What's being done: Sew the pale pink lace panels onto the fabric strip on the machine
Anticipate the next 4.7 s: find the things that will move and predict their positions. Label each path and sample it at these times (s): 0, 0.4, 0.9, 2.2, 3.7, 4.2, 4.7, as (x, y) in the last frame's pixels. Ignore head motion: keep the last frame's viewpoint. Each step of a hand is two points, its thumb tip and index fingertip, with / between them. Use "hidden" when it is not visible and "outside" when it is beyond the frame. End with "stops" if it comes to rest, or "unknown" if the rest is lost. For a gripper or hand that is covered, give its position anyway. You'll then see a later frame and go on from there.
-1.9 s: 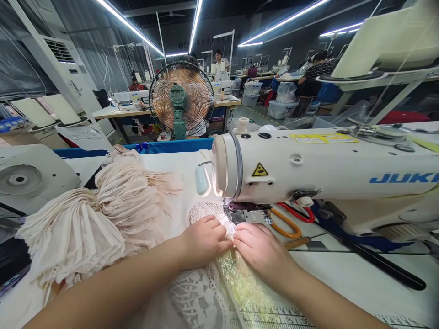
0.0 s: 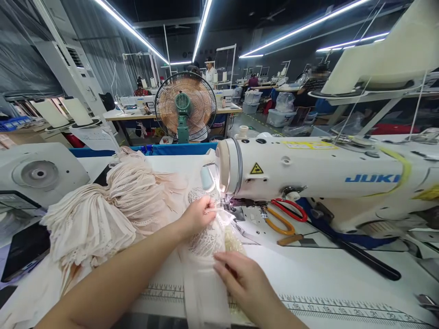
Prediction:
pale pink lace bra piece: (206, 238) (214, 249) (212, 234) (215, 244) (216, 215) (216, 213) (217, 210)
left hand: (211, 215)/(212, 212) (216, 231)/(219, 229) (222, 214)/(211, 212) (218, 230)/(221, 224) (210, 228)/(212, 198) (210, 221)/(212, 203) (209, 216)/(209, 200)
right hand: (221, 263)/(214, 260) (231, 254)/(236, 271) (232, 254)/(235, 269) (234, 239)/(229, 231) (252, 253)/(228, 217) (256, 254)/(229, 229) (253, 250)/(230, 230)

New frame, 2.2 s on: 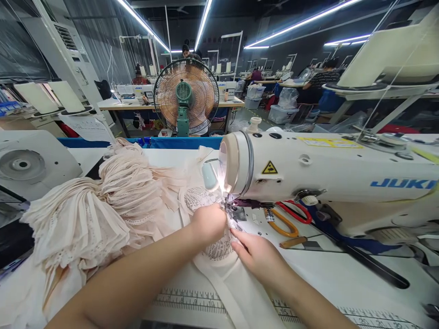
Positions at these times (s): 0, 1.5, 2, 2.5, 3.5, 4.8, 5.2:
pale pink lace bra piece: (214, 245) (216, 214) (216, 212) (217, 209) (212, 202) stops
left hand: (217, 230)/(221, 224) (209, 228)/(212, 196) (209, 220)/(212, 202) (208, 215)/(208, 198) (230, 249)/(226, 220) (230, 253)/(231, 224) (235, 278)/(238, 252)
right hand: (235, 241)/(229, 231) (253, 256)/(229, 216) (257, 257)/(229, 229) (254, 253)/(230, 230) (241, 305)/(231, 275) (247, 299)/(240, 275) (250, 304)/(238, 276)

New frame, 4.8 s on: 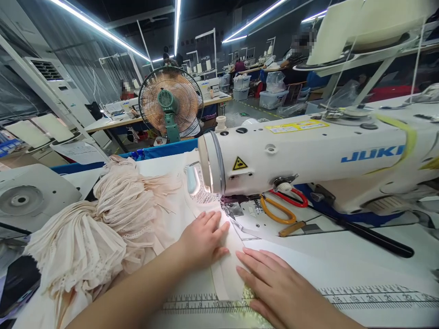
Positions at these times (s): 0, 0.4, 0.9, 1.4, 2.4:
pale pink lace bra piece: (206, 201) (203, 202) (199, 193) (196, 191) (192, 178)
left hand: (229, 252)/(228, 223) (237, 276)/(237, 249) (232, 276)/(234, 248) (229, 264)/(234, 256) (217, 231)/(224, 229)
right hand: (248, 296)/(239, 273) (254, 301)/(239, 274) (250, 296)/(236, 270) (256, 292)/(239, 267) (236, 249)/(226, 232)

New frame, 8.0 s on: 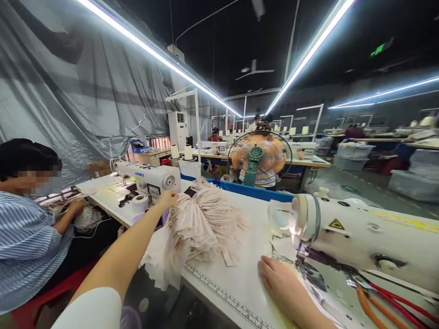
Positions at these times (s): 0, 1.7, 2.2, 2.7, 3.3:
pale pink lace bra piece: (162, 239) hidden hidden (185, 230) (185, 230)
pale pink lace bra piece: hidden hidden outside (286, 320) outside

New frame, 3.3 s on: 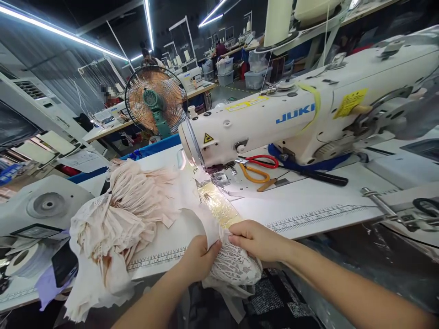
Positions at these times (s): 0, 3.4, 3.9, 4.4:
pale pink lace bra piece: (219, 242) (224, 230) (217, 224) (210, 224)
left hand: (223, 239)/(226, 253) (220, 207)/(218, 206) (219, 207)/(221, 210) (219, 200)/(221, 196)

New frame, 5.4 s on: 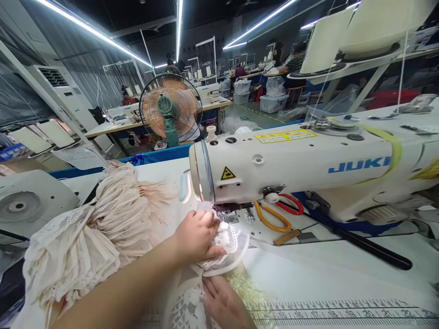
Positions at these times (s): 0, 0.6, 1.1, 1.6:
pale pink lace bra piece: (202, 272) (200, 264) (192, 279) (199, 286)
left hand: (226, 255)/(218, 223) (219, 257)/(216, 220) (204, 265)/(215, 262) (216, 259)/(220, 255)
right hand: (205, 293)/(189, 257) (206, 294)/(194, 265) (244, 244)/(222, 240) (236, 252)/(235, 262)

